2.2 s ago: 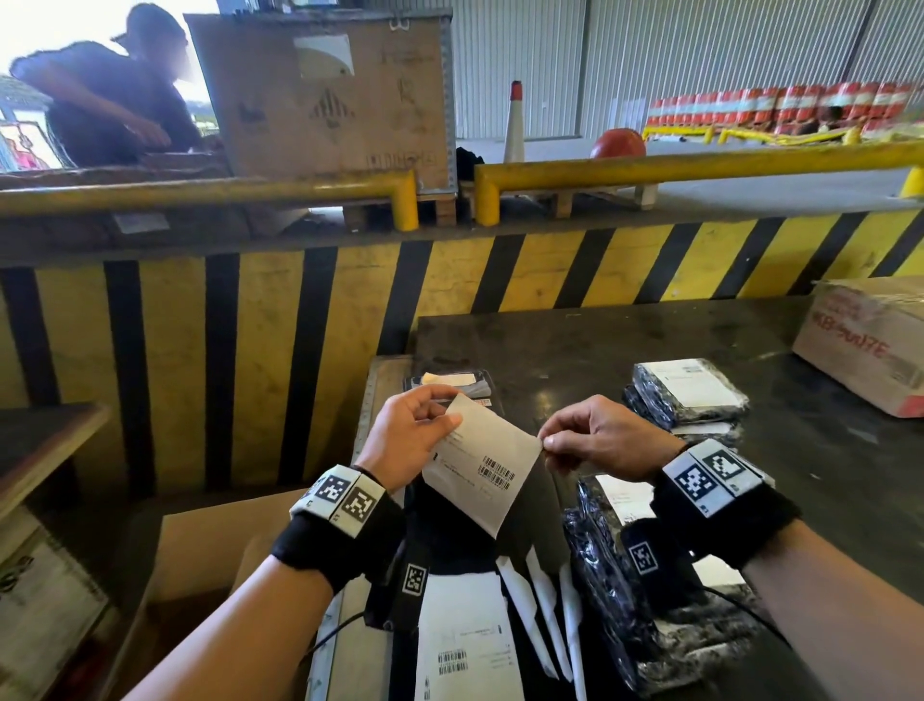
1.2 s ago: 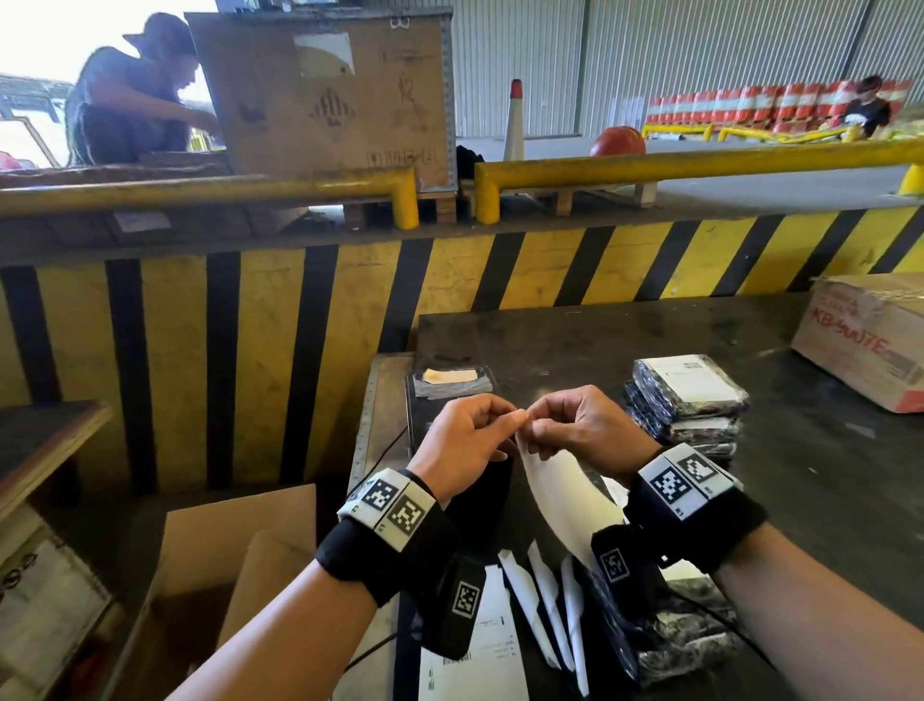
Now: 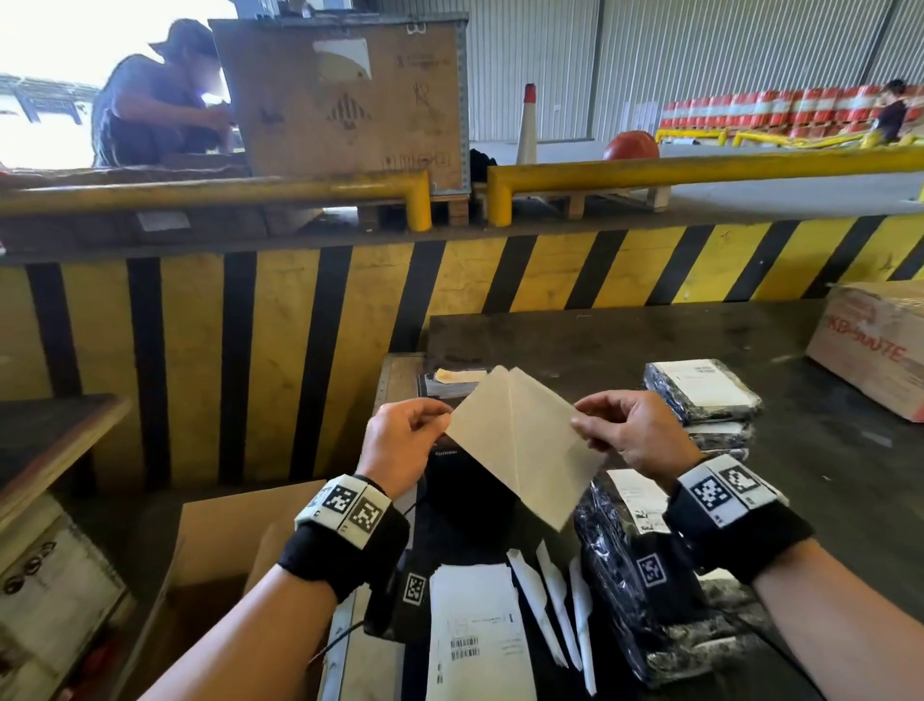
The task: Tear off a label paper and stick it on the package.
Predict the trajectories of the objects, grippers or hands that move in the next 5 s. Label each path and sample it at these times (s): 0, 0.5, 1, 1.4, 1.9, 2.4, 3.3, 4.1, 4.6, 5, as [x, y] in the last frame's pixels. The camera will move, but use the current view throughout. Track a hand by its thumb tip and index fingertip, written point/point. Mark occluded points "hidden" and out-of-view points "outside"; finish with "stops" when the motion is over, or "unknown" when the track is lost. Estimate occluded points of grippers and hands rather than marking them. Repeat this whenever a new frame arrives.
white barcode shipping label: [488, 426] [400, 438] [394, 531] [471, 510] [599, 458] [738, 367] [731, 350] [708, 373] stops
white label backing paper: [553, 448] [557, 424] [537, 537] [569, 595] [569, 595] hidden hidden hidden hidden hidden
left hand: [443, 417]/[452, 410] [331, 438]/[337, 433] [370, 451]/[379, 445] [433, 424]/[443, 427] [568, 372]/[575, 380] [668, 352]/[651, 350] [689, 360]/[687, 349] [670, 379]/[666, 372] [670, 379]/[663, 372] [685, 381]/[670, 358]
right hand: [571, 421]/[568, 413] [625, 402]/[625, 392] [538, 503]/[539, 500] [515, 470]/[518, 475] [602, 435]/[602, 429] [765, 355]/[765, 352] [742, 347]/[742, 340] [718, 372]/[717, 366] stops

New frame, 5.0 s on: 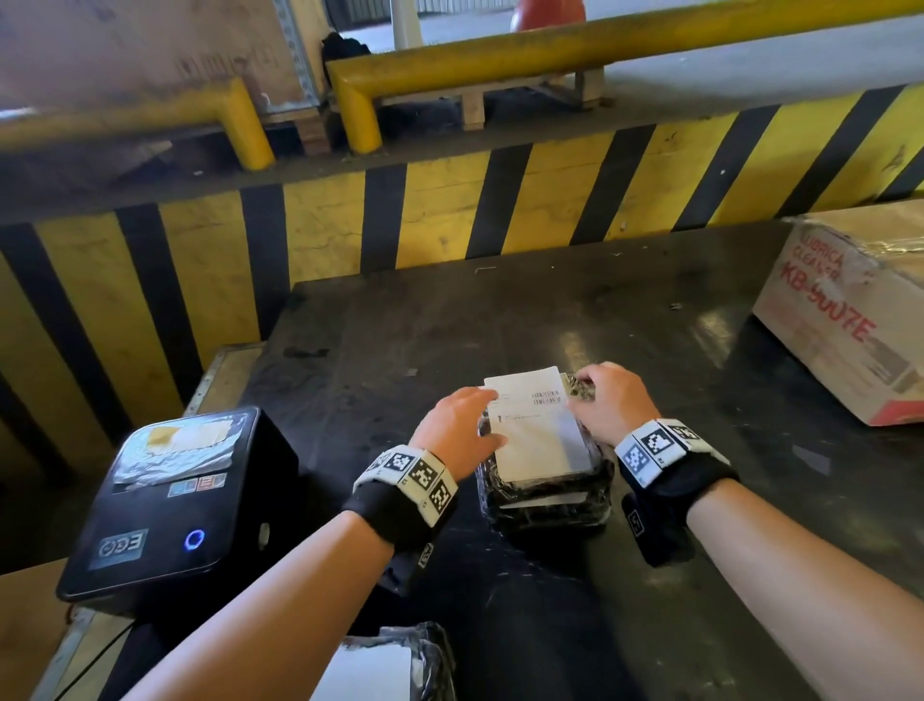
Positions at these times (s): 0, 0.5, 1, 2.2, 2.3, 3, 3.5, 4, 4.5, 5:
left hand: [502, 433]/[494, 388] [517, 480]/[522, 431] [519, 482]/[525, 434] [519, 484]/[530, 437] [519, 486]/[529, 435] [506, 507]/[520, 443] [502, 513]/[516, 447] [501, 514]/[508, 439] [498, 504]/[504, 431] [497, 501]/[500, 423]
right hand: [569, 395]/[577, 378] [541, 393]/[547, 383] [503, 392]/[515, 395] [510, 413]/[517, 396] [519, 425]/[522, 398] [544, 423]/[547, 396] [530, 415]/[536, 397] [550, 423]/[551, 413] [551, 420]/[553, 413] [543, 452]/[543, 429]

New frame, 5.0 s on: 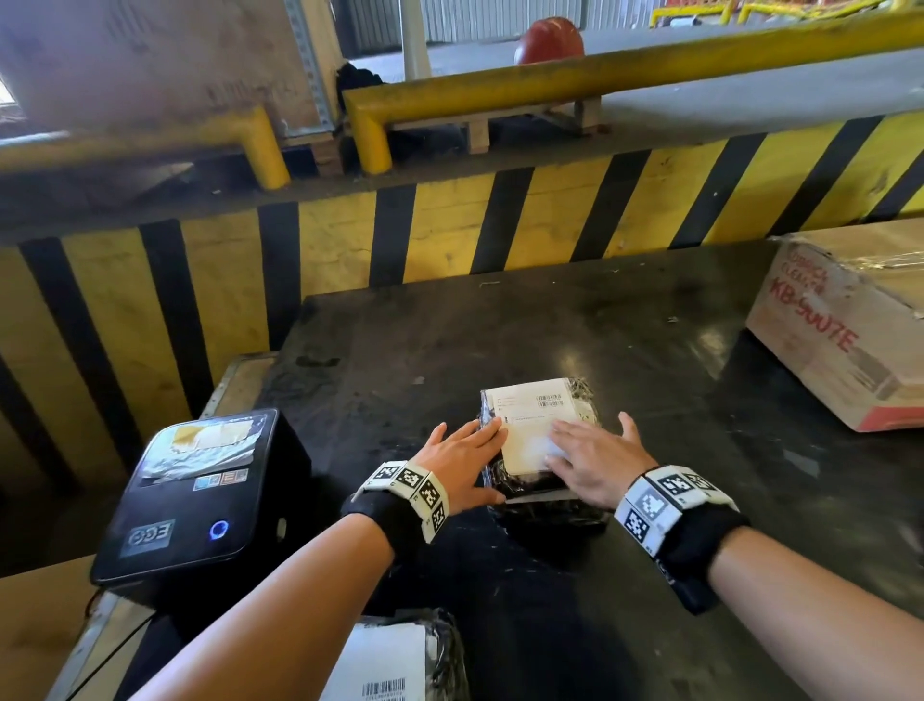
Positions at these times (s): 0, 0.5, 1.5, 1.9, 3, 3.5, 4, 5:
white barcode shipping label: [536, 425] [536, 425] [536, 425] [539, 429] outside outside outside outside
black plastic-wrapped package: [540, 434] [540, 434] [540, 434] [542, 438] outside outside outside outside
left hand: [503, 495]/[506, 424] [504, 497]/[506, 424] [504, 494]/[507, 427] [486, 517]/[467, 442] outside/[418, 669] outside/[410, 680] outside/[363, 681] outside
right hand: [546, 448]/[545, 429] [540, 468]/[537, 437] [602, 468]/[628, 427] [546, 447]/[599, 417] outside/[677, 642] outside/[660, 681] [512, 643]/[541, 557] outside

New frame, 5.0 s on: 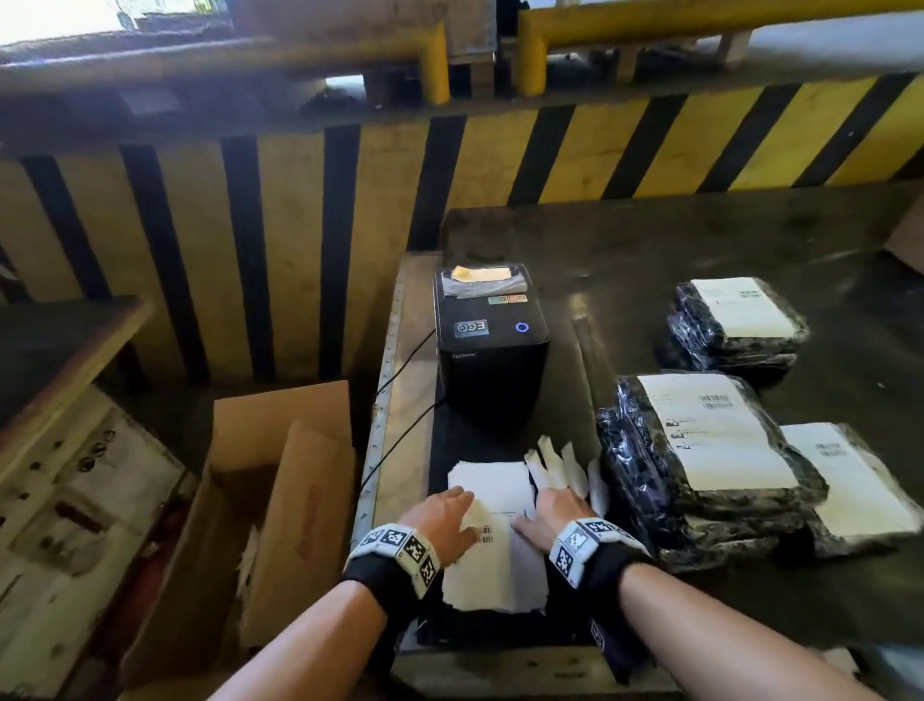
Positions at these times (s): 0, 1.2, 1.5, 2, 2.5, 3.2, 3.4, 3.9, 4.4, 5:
white barcode shipping label: [494, 535] [545, 445] [554, 375] [539, 324] [534, 323] [592, 383] [604, 387] [575, 372] [551, 368] [446, 316]
white label backing paper: hidden hidden hidden hidden hidden [598, 384] [610, 389] [582, 376] [557, 379] [587, 309]
left hand: [481, 523]/[474, 489] [517, 407]/[521, 395] [518, 353]/[521, 346] [522, 275]/[533, 252] [512, 256]/[524, 235] [582, 261]/[588, 262] [570, 270]/[584, 268] [558, 268]/[570, 260] [529, 270]/[536, 261] [362, 301]/[376, 301]
right hand: [517, 516]/[541, 520] [531, 414]/[520, 400] [576, 371]/[581, 366] [619, 301]/[612, 314] [621, 300]/[613, 312] [578, 280]/[565, 294] [571, 289]/[561, 298] [573, 281]/[569, 282] [543, 286]/[543, 276] [677, 285]/[676, 273]

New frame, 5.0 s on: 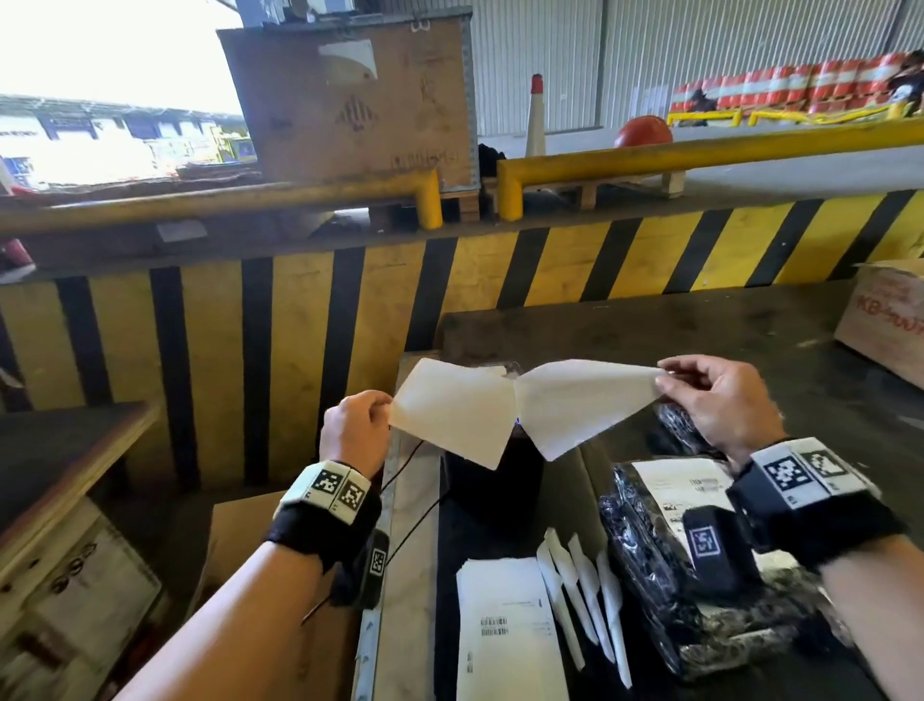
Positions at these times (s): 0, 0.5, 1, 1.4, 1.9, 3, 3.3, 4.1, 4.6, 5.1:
white barcode shipping label: [456, 411] [397, 510] [489, 494] [622, 453] [780, 400] [742, 368] [730, 378] stops
white label backing paper: [580, 402] [555, 502] [589, 586] [589, 586] hidden hidden hidden hidden hidden hidden
left hand: [381, 400]/[393, 399] [378, 439]/[387, 431] [466, 408]/[471, 410] [587, 369]/[598, 377] [723, 321]/[719, 341] [702, 377]/[694, 363] [693, 388]/[683, 375] [689, 394]/[677, 382] [702, 397]/[687, 371] [715, 419]/[699, 389]
right hand: [654, 379]/[652, 369] [562, 460]/[558, 447] [538, 459]/[544, 462] [634, 435]/[632, 432] [796, 387]/[788, 383] [756, 371]/[754, 365] [742, 383]/[739, 375] [740, 385]/[734, 378] [739, 387]/[736, 371] [718, 382]/[703, 376]

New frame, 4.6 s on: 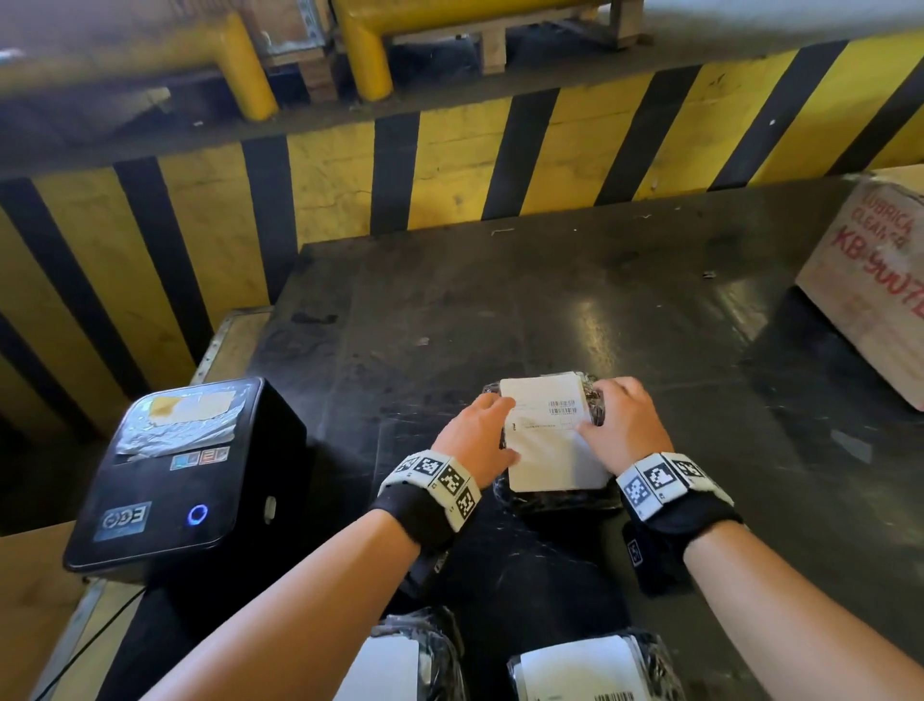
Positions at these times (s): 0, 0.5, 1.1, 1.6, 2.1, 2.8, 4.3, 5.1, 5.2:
left hand: [518, 445]/[512, 394] [530, 482]/[528, 422] [531, 482]/[529, 419] [530, 483]/[527, 419] [531, 482]/[528, 417] [534, 488]/[527, 418] [538, 497]/[516, 411] [532, 503]/[515, 410] [531, 507]/[514, 411]
right hand: [585, 421]/[593, 388] [560, 407]/[552, 389] [561, 392]/[542, 389] [560, 394]/[559, 372] [548, 403]/[551, 383] [507, 431]/[512, 416] [552, 490]/[531, 438] [600, 486]/[573, 434] [565, 504]/[541, 441]

